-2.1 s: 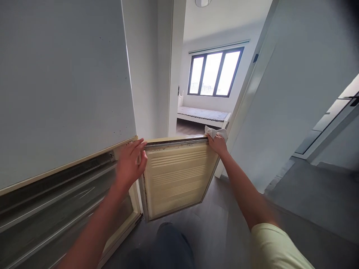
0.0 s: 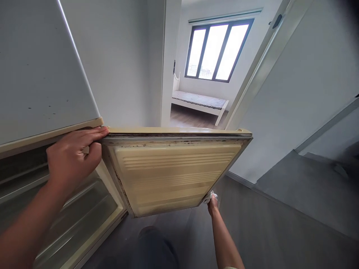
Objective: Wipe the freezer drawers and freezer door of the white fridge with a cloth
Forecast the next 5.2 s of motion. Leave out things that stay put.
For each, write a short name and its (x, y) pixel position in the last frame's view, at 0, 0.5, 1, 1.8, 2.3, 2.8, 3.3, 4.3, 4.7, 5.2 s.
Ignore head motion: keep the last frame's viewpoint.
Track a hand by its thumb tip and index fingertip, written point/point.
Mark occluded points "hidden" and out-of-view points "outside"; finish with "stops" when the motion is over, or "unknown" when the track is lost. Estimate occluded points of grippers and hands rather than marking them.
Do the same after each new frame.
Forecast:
white cloth: (210, 197) (221, 181) (241, 151) (133, 150) (174, 148) (230, 155) (139, 164) (200, 155) (132, 176) (192, 167)
freezer door with cream lining: (173, 170) (174, 173) (167, 181) (168, 183) (169, 187) (167, 187) (165, 184) (165, 182) (166, 180) (167, 178)
left hand: (96, 141)/(107, 132) (95, 142)/(107, 132) (92, 144)/(109, 132) (90, 147)/(109, 133) (90, 148)/(109, 133) (92, 149)/(109, 133) (94, 149)/(111, 133) stops

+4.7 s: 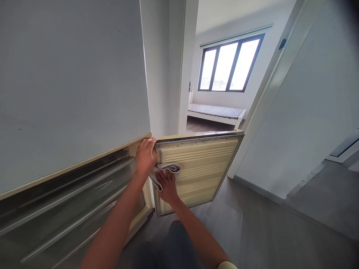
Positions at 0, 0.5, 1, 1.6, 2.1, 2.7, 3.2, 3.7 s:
white cloth: (165, 173) (211, 169) (212, 170) (194, 177) (226, 161) (170, 175) (229, 167) (185, 180)
right hand: (158, 187)/(155, 173) (201, 173)/(208, 164) (203, 173)/(210, 167) (186, 182)/(192, 173) (217, 161)/(221, 157) (162, 187)/(161, 174) (221, 165)/(225, 163) (173, 187)/(179, 176)

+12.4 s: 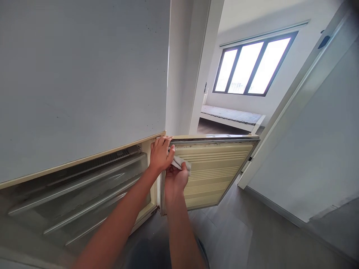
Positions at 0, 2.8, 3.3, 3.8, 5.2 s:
white cloth: (181, 164) hidden hidden (307, 193) hidden
freezer door with cream lining: (205, 173) (205, 187) (205, 187) (220, 210) outside

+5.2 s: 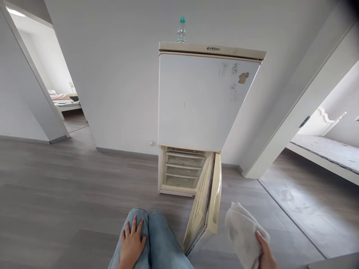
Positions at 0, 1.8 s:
freezer door with cream lining: (204, 205) (186, 190)
left hand: (141, 235)/(142, 220) (131, 240)/(130, 227)

